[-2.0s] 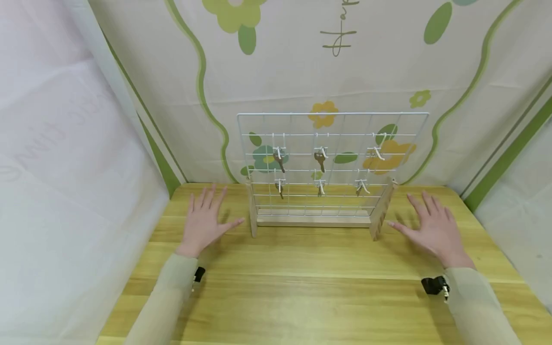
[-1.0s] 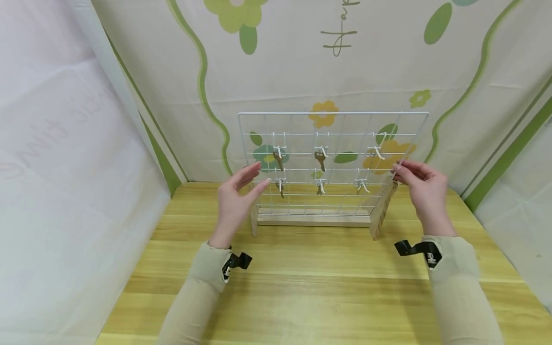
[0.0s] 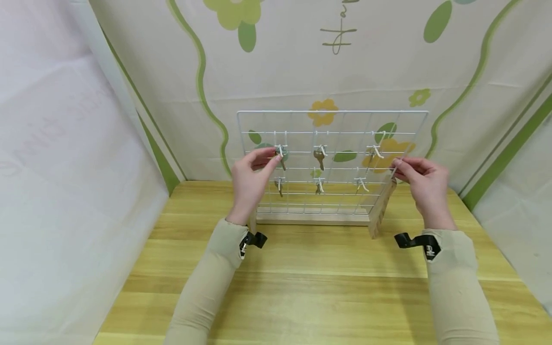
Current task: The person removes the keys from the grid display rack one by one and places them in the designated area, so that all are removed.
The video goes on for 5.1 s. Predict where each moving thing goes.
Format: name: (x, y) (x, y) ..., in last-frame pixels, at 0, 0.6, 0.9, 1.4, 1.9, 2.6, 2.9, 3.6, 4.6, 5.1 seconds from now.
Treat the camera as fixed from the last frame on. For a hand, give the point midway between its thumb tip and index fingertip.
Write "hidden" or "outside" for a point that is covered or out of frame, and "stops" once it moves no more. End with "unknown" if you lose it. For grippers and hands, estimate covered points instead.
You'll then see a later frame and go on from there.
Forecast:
silver key: (281, 158) (282, 159) (281, 159) (280, 162) (283, 171) (260, 204) (265, 225) (267, 253) stops
left hand: (279, 153) (279, 151) (278, 151) (278, 154) (276, 161) (254, 198) (262, 219) (272, 247) (271, 235) (280, 197)

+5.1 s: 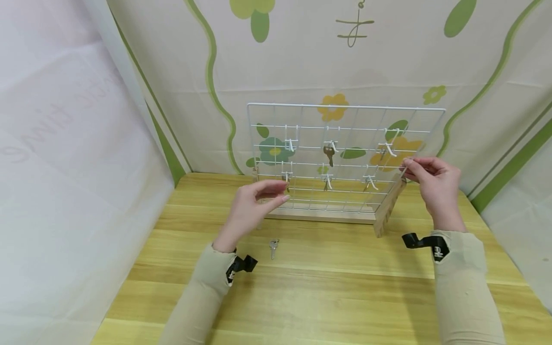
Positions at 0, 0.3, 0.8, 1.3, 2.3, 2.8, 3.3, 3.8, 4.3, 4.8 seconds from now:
silver key: (329, 153) (329, 153) (330, 153) (333, 156) (336, 169) (314, 198) (301, 228) (298, 247) (301, 250) (302, 252)
left hand: (288, 193) (314, 177) (330, 151) (334, 146) (337, 158) (315, 190) (303, 220) (303, 236) (306, 243) (307, 241)

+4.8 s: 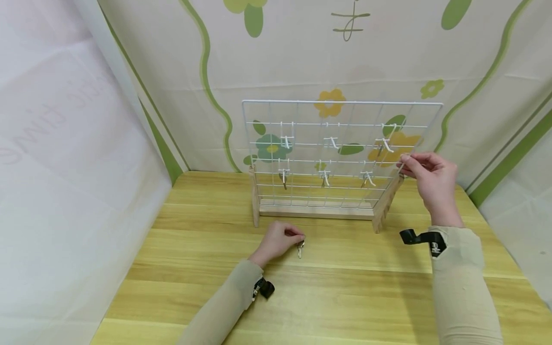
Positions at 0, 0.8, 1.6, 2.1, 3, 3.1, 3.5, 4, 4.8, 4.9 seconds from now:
silver key: (379, 150) (379, 150) (379, 150) (379, 150) (380, 156) (379, 156) (379, 159) (386, 167) (370, 198) (364, 210)
left hand: (305, 239) (305, 234) (358, 179) (380, 153) (388, 144) (387, 144) (388, 147) (393, 154) (372, 191) (364, 200)

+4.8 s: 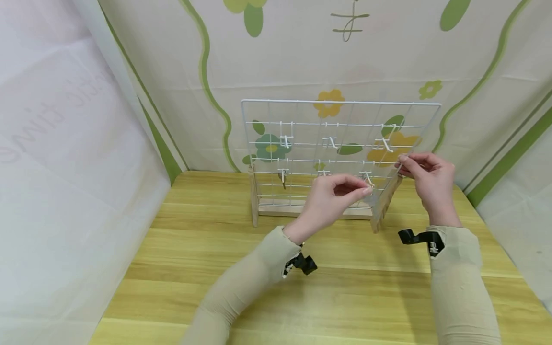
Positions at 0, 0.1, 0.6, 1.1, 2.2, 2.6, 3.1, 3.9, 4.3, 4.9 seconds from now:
silver key: (369, 197) (362, 210) (330, 235) (328, 240) (330, 245) stops
left hand: (371, 191) (363, 200) (330, 227) (329, 234) (332, 235) (303, 209) (243, 161) (252, 157) stops
right hand: (406, 158) (406, 158) (406, 158) (405, 158) (405, 158) (406, 158) (405, 158) (420, 152) (401, 169) (292, 192)

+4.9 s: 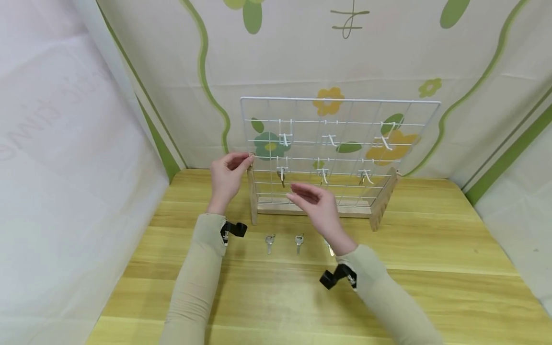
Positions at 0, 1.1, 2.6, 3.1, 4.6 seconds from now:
silver key: (282, 177) (278, 182) (296, 206) (322, 226) (350, 244)
right hand: (291, 191) (281, 175) (301, 200) (328, 218) (354, 235)

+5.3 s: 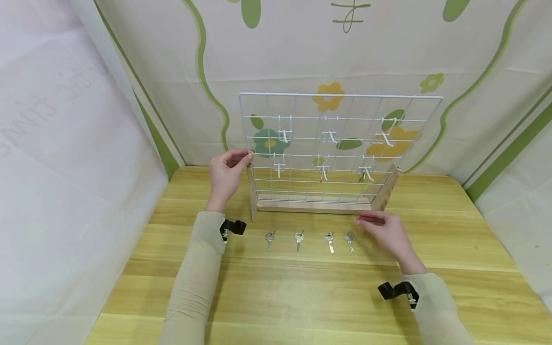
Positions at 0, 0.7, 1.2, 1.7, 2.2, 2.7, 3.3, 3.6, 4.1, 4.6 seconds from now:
silver key: (322, 174) (322, 174) (322, 175) (321, 177) (324, 184) (329, 191) (338, 202) (347, 211) (364, 227) (368, 239)
right hand: (359, 219) (336, 186) (327, 172) (327, 172) (329, 180) (334, 183) (343, 194) (353, 203) (369, 221) (373, 232)

